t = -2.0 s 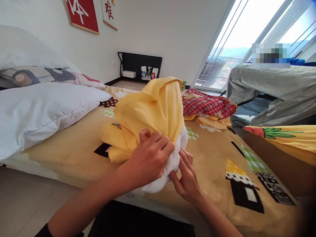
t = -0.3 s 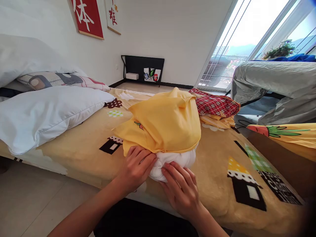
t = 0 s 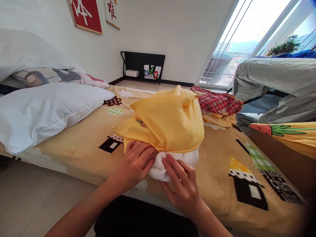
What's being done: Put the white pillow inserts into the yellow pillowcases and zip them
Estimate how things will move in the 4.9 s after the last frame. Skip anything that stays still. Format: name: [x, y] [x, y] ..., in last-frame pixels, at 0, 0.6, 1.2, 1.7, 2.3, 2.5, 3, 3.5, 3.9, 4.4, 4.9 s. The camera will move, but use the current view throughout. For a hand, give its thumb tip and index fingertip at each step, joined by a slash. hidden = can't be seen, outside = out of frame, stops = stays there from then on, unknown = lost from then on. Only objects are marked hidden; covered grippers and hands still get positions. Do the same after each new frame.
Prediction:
yellow pillowcase: [165, 120] [171, 108] [161, 111] [165, 99] [178, 75] [176, 69] [161, 72] [162, 90] [155, 74] [162, 10] [152, 68]
white pillow insert: [170, 163] [179, 149] [166, 143] [173, 133] [176, 117] [179, 109] [167, 104] [168, 121] [178, 100] [187, 85] [173, 111]
left hand: [153, 157]/[157, 153] [169, 130]/[169, 132] [146, 132]/[146, 135] [150, 123]/[150, 126] [160, 91]/[161, 94] [162, 87]/[163, 90] [153, 91]/[149, 93] [152, 113]/[155, 110] [151, 107]/[157, 105] [167, 74]/[171, 67] [133, 94]/[134, 90]
right hand: [164, 176]/[163, 161] [174, 170]/[181, 159] [149, 151]/[146, 141] [146, 136]/[149, 132] [153, 141]/[156, 135] [149, 130]/[154, 119] [156, 123]/[158, 113] [147, 131]/[153, 119] [153, 108]/[152, 104] [137, 87]/[135, 81] [139, 122]/[138, 110]

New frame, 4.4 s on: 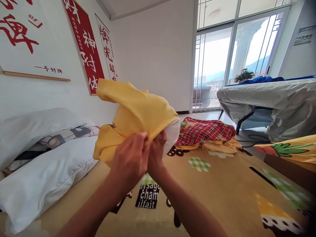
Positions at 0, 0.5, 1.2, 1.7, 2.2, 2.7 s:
yellow pillowcase: [138, 115] [141, 131] [136, 126] [130, 127] [123, 128] [185, 198]
white pillow insert: [169, 135] [165, 157] [158, 144] [134, 157] [126, 156] [142, 161]
left hand: [148, 143]/[149, 139] [130, 152]/[131, 149] [128, 148]/[130, 148] [109, 145]/[110, 143] [91, 151]/[90, 150] [117, 147]/[113, 153]
right hand: [134, 143]/[131, 139] [139, 173]/[136, 163] [127, 154]/[128, 154] [161, 147]/[167, 140] [158, 145]/[158, 143] [196, 144]/[192, 144]

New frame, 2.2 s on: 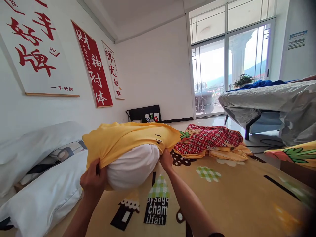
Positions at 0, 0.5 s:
yellow pillowcase: [128, 138] [195, 211]
white pillow insert: [132, 167] [148, 172]
left hand: [100, 162]/[99, 161] [123, 158]/[120, 164]
right hand: [163, 155]/[164, 152] [201, 152]/[197, 152]

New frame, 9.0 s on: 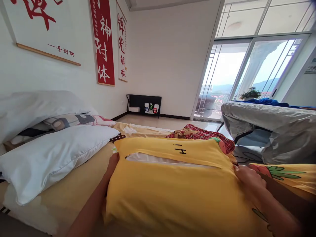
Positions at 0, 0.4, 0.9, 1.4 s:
yellow pillowcase: [178, 188] [179, 181] [175, 180] [175, 184]
white pillow insert: [153, 159] [135, 151] [184, 156] [170, 155]
left hand: [123, 154]/[121, 157] [121, 157]/[121, 160] [118, 165]/[121, 166] unknown

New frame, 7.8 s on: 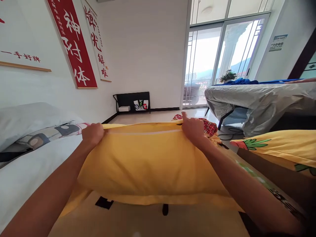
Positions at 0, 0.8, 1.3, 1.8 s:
yellow pillowcase: [151, 165] [150, 150] [154, 160] [150, 131]
white pillow insert: [148, 133] [147, 174] [138, 195] [140, 164]
left hand: [103, 132]/[102, 132] [96, 178]/[100, 175] [82, 145]/[82, 146] [71, 115]/[66, 123]
right hand: [188, 123]/[184, 114] [208, 125]/[213, 116] unknown

